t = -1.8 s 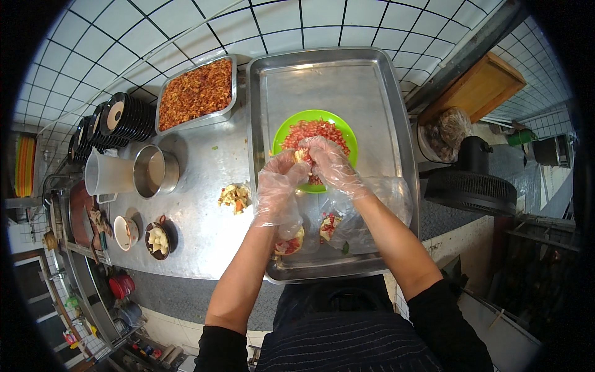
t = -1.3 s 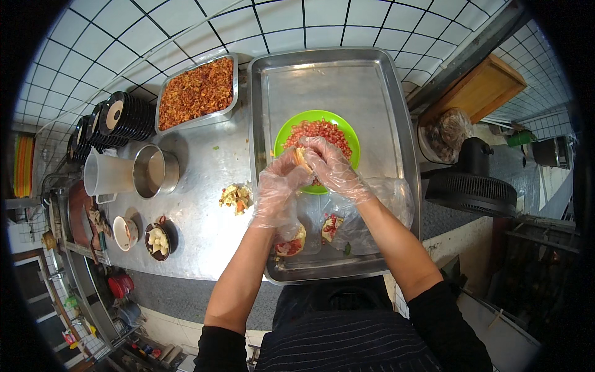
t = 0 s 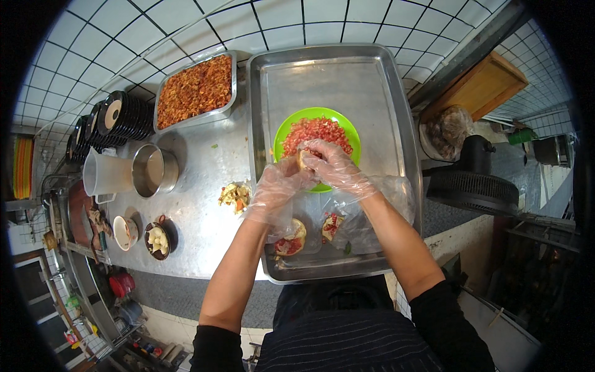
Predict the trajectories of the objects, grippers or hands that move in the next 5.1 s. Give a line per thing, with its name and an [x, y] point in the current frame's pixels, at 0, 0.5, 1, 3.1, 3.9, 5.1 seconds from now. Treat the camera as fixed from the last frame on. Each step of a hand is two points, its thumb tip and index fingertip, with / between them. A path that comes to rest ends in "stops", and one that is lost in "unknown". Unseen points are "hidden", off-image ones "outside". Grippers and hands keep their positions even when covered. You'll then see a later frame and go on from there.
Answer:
pomegranate piece: [304, 159] [306, 156] [307, 158] [304, 147] [298, 153] [306, 162]
left hand: [311, 173]/[311, 163] [313, 175]/[310, 165] [310, 173]/[308, 161] [311, 159]/[308, 147] [294, 148]/[301, 154] [303, 165]/[304, 151]
right hand: [303, 159]/[303, 159] [304, 158]/[302, 160] [310, 151]/[307, 155] [305, 152]/[313, 147] [315, 151]/[311, 151] [309, 151]/[308, 152]

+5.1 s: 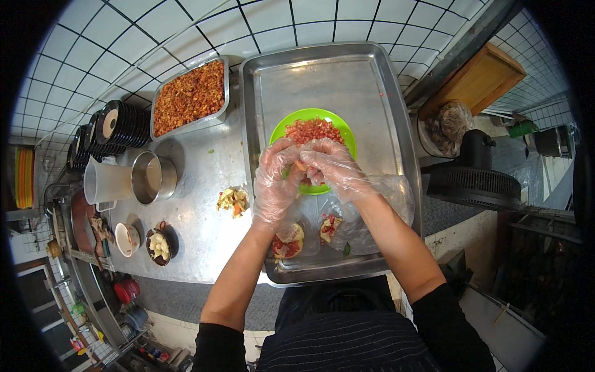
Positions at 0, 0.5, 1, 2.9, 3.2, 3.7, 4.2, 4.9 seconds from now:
left hand: [298, 167]/[298, 153] [298, 159]/[290, 145] [291, 157]/[290, 147] [292, 160]/[292, 150] [292, 161]/[292, 152] [290, 161]/[289, 152] [286, 159]/[287, 151] [286, 158]/[284, 150]
right hand: [304, 153]/[303, 154] [307, 153]/[303, 155] [301, 162]/[300, 162] [310, 161]/[305, 163] [308, 162]/[304, 162] [309, 163]/[304, 165] [314, 152]/[309, 151] [308, 147]/[302, 137]

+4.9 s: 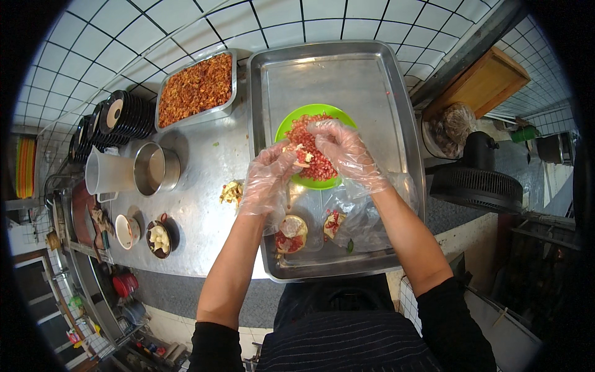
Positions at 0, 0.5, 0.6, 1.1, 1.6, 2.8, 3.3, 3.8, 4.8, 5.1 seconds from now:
pomegranate piece: [298, 155] [307, 159] [308, 161] [304, 156] [311, 160] [308, 163] [307, 166] [302, 158] [306, 159] [303, 163]
left hand: [293, 151]/[291, 144] [309, 165]/[300, 147] [309, 166]/[303, 148] [307, 163]/[300, 148] [313, 167]/[305, 150] [308, 165]/[307, 150] [304, 158]/[305, 152] [309, 166]/[301, 149] [308, 165]/[306, 150] [310, 167]/[307, 151]
right hand: [316, 142]/[310, 132] [314, 153]/[312, 154] [316, 154]/[312, 154] [315, 149]/[313, 144] [315, 154]/[312, 154] [318, 159]/[316, 158] [316, 156]/[313, 153] stops

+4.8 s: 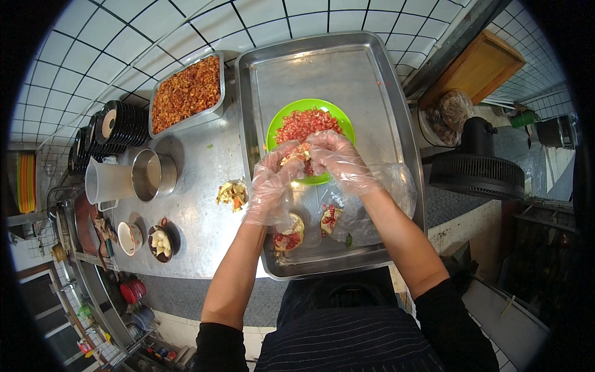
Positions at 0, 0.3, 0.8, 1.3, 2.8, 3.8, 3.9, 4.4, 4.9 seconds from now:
pomegranate piece: [297, 155] [295, 159] [293, 158] [288, 152] [205, 221] [239, 209] [244, 202] [281, 166] [288, 157]
green leaf: hidden hidden hidden hidden [285, 158] [222, 182] [221, 181] [215, 177] [215, 177]
left hand: [299, 162]/[298, 146] [302, 163]/[299, 147] [297, 165]/[294, 148] [284, 157]/[285, 144] [209, 227]/[209, 209] [243, 216]/[238, 199] [249, 210]/[241, 192] [291, 173]/[280, 153] [296, 164]/[286, 145]
right hand: [311, 151]/[308, 146] [310, 151]/[307, 146] [313, 148]/[309, 148] [308, 141]/[300, 134] [294, 137]/[300, 135] [238, 180]/[236, 172] [247, 171]/[245, 164] [291, 157]/[291, 156] [303, 146]/[299, 149]

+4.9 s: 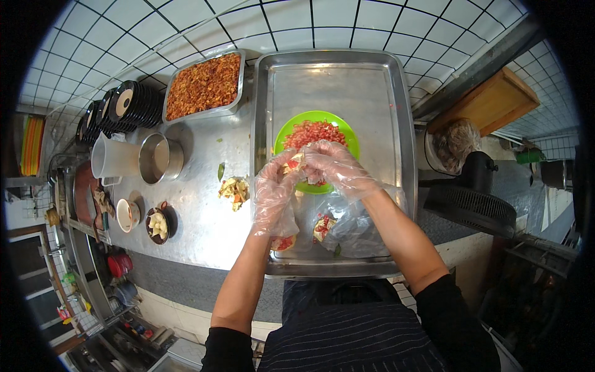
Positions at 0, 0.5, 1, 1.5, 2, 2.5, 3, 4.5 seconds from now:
pomegranate piece: [293, 165] [298, 153] [298, 155] [293, 152] [292, 153] [292, 151] [292, 149] [285, 166]
left hand: [300, 172]/[293, 153] [298, 159]/[295, 146] [300, 163]/[295, 147] [293, 162]/[287, 144] [293, 162]/[286, 145] [292, 162]/[290, 144] [288, 154]/[288, 145] [277, 157]/[288, 150]
right hand: [309, 157]/[305, 158] [311, 153]/[310, 141] [309, 157]/[306, 152] [303, 154]/[299, 150] [303, 152]/[299, 152] [309, 147]/[308, 137] [304, 151]/[302, 148] [298, 158]/[296, 157]

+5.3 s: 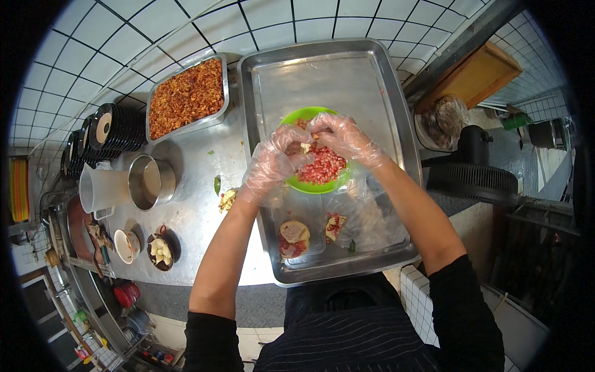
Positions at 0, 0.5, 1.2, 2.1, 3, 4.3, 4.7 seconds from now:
pomegranate piece: [303, 147] [278, 162] [230, 196] [305, 147] [303, 140] [297, 153] [298, 153]
left hand: [310, 159]/[308, 140] [273, 165]/[277, 148] [241, 203]/[223, 189] [313, 162]/[298, 141] [308, 152]/[295, 135] [295, 165]/[293, 152] [300, 169]/[295, 153]
right hand: [318, 137]/[313, 131] [290, 157]/[289, 156] [243, 193]/[236, 183] [320, 145]/[320, 146] [317, 144]/[317, 137] [303, 148]/[302, 140] [304, 150]/[302, 144]

